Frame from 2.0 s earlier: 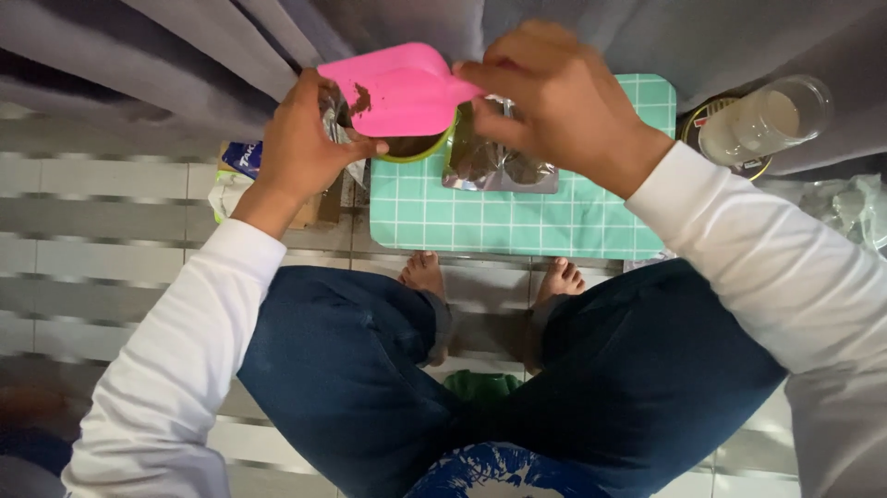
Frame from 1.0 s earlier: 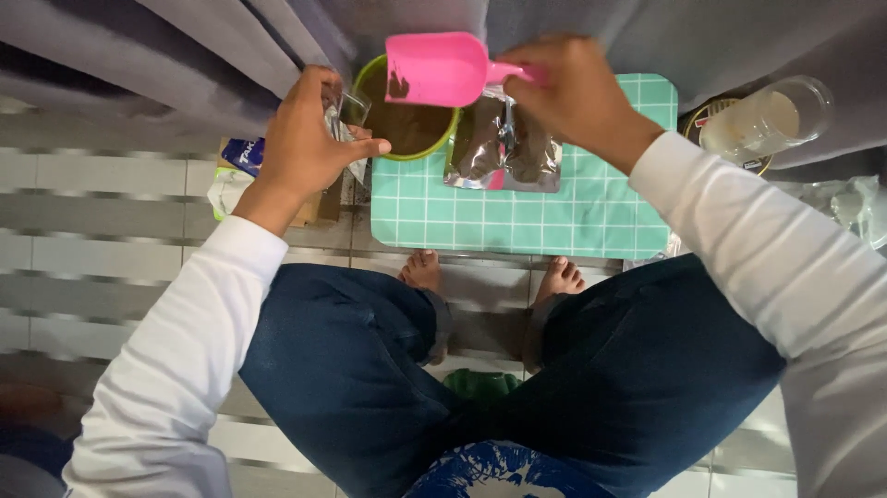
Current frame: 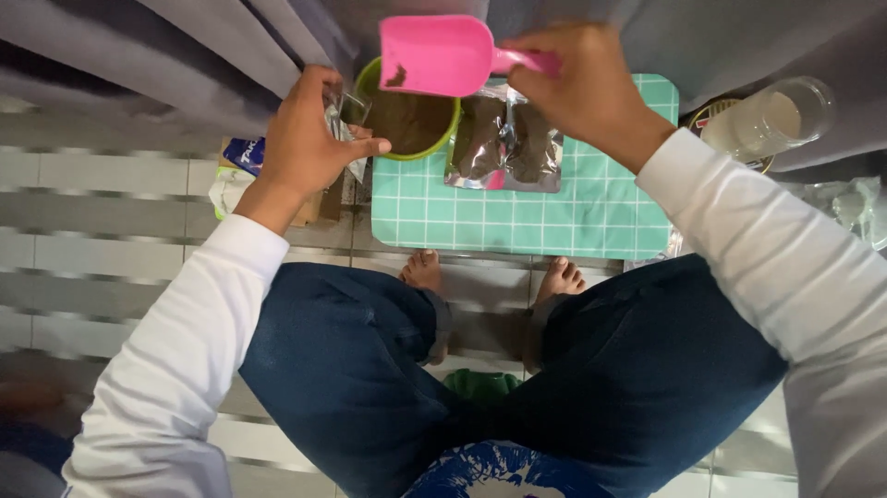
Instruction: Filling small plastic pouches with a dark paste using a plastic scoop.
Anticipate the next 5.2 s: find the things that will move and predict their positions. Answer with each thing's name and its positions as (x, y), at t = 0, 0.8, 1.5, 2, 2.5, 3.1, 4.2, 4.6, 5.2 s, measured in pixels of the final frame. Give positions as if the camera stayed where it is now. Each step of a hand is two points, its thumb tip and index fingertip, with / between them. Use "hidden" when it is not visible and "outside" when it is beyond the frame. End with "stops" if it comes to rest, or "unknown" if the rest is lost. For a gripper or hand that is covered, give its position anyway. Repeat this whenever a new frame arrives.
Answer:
pink plastic scoop: (449, 55) (448, 71) (411, 87) (438, 96) (441, 73) (411, 90) (444, 82) (421, 67) (443, 43)
right hand: (512, 72)/(507, 41) (513, 84)/(500, 58) (485, 92)/(469, 62) (497, 111)/(475, 82) (504, 89)/(488, 65) (484, 94)/(469, 68) (504, 93)/(490, 68) (502, 76)/(482, 44) (520, 55)/(506, 31)

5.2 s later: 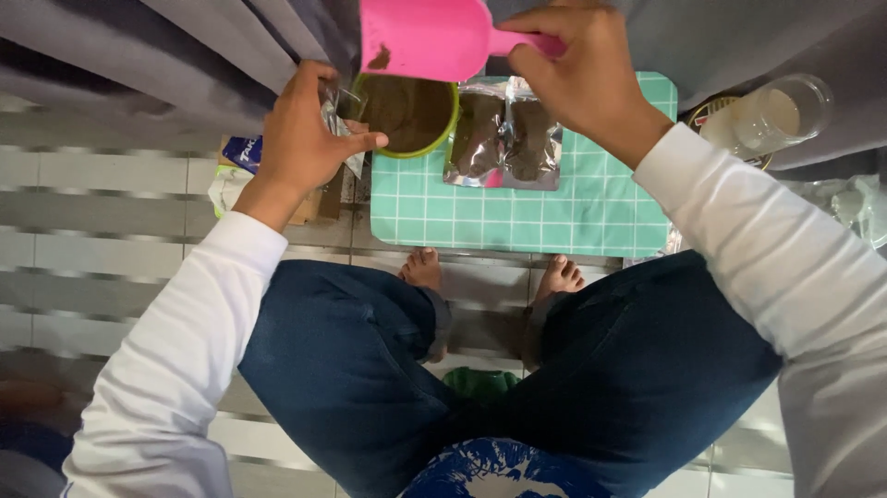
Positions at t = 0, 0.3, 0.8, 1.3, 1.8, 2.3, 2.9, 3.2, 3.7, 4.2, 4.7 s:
pink plastic scoop: (441, 37) (438, 89) (441, 75) (413, 77) (448, 42) (428, 101) (446, 37) (424, 64) (414, 83) (452, 90) (441, 95)
right hand: (518, 50)/(504, 25) (497, 99)/(479, 74) (503, 85)/(491, 61) (490, 80)/(472, 52) (520, 63)/(506, 33) (485, 116)/(461, 93) (525, 54)/(510, 27) (507, 77)/(486, 43) (493, 88)/(472, 57) (513, 91)/(497, 70) (502, 101)/(487, 78)

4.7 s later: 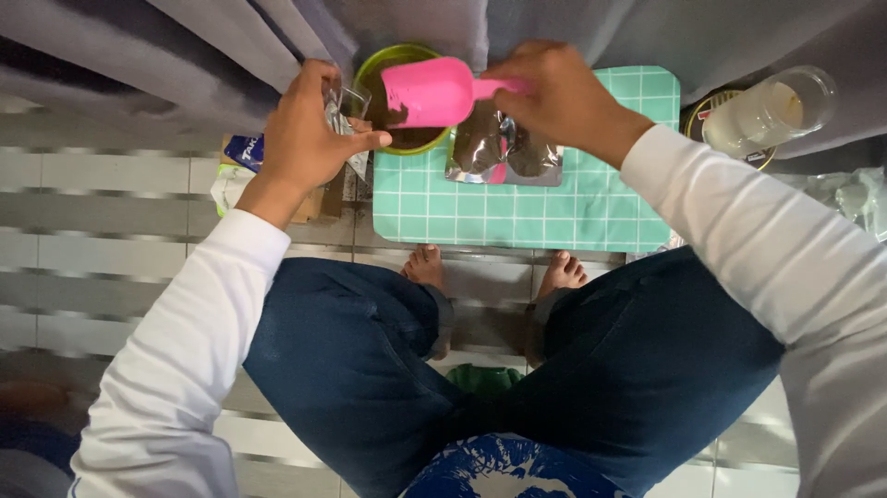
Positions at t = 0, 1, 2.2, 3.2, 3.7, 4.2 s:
pink plastic scoop: (438, 93) (408, 81) (439, 46) (451, 57) (434, 91) (439, 44)
right hand: (499, 99)/(484, 75) (483, 82)/(466, 57) (515, 58)/(501, 36) (521, 61)/(509, 44) (493, 106)/(474, 84) (516, 54)/(501, 32)

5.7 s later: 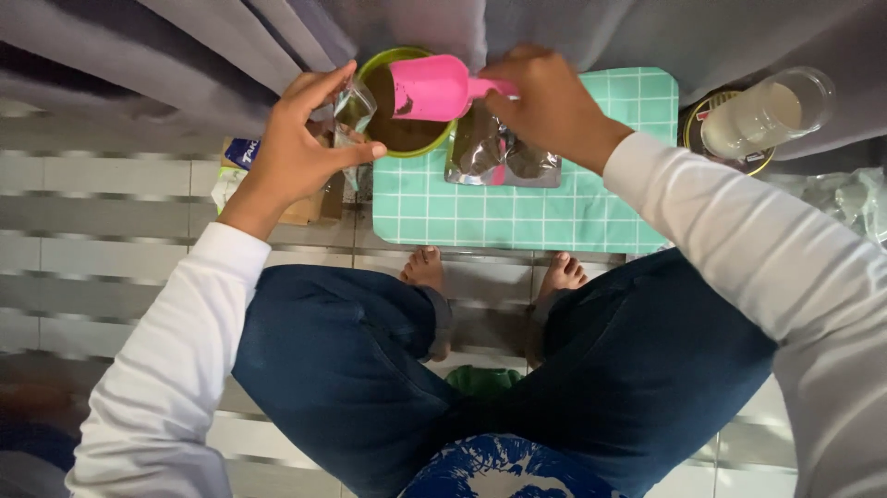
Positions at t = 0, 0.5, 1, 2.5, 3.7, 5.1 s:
pink plastic scoop: (438, 87) (436, 77) (449, 38) (452, 82) (440, 56) (452, 43)
left hand: (380, 155)/(358, 68) (378, 166)/(368, 76) (378, 161)/(364, 75) (373, 151)/(339, 99) (382, 162)/(351, 105) (379, 160)/(350, 104)
right hand: (492, 99)/(477, 76) (497, 88)/(481, 65) (537, 43)/(516, 24) (511, 91)/(496, 67) (528, 52)/(509, 32) (528, 46)/(517, 33)

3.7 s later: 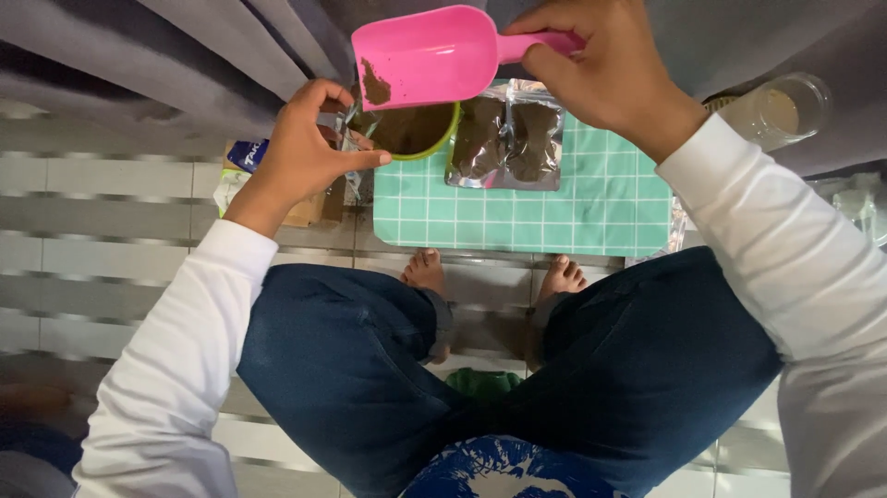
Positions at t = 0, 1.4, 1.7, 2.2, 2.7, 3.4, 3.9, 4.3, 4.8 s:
pink plastic scoop: (442, 55) (455, 43) (437, 96) (427, 103) (427, 72) (441, 97) (446, 68) (436, 102) (437, 79)
right hand: (530, 52)/(511, 33) (530, 47)/(519, 34) (496, 110)/(471, 89) (489, 120)/(460, 99) (484, 97)/(461, 73) (483, 92)/(482, 75) (474, 68)/(480, 66) (462, 112)/(474, 97) (470, 85)/(474, 83)

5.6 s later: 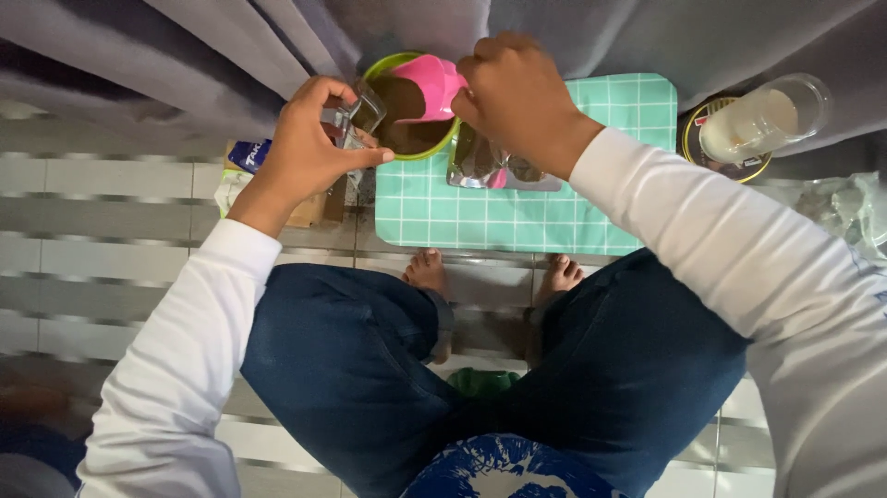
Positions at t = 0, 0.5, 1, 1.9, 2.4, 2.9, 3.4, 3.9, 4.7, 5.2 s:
pink plastic scoop: (431, 89) (438, 101) (434, 83) (457, 77) (456, 52) (434, 73) (430, 72) (455, 77) (459, 46) (429, 72)
right hand: (466, 91)/(479, 86) (469, 110)/(481, 97) (472, 84)/(474, 63) (518, 80)/(512, 60) (542, 59)/(525, 36) (514, 86)/(493, 50) (509, 85)/(490, 49) (516, 88)/(501, 64) (533, 79)/(521, 50) (507, 83)/(489, 53)

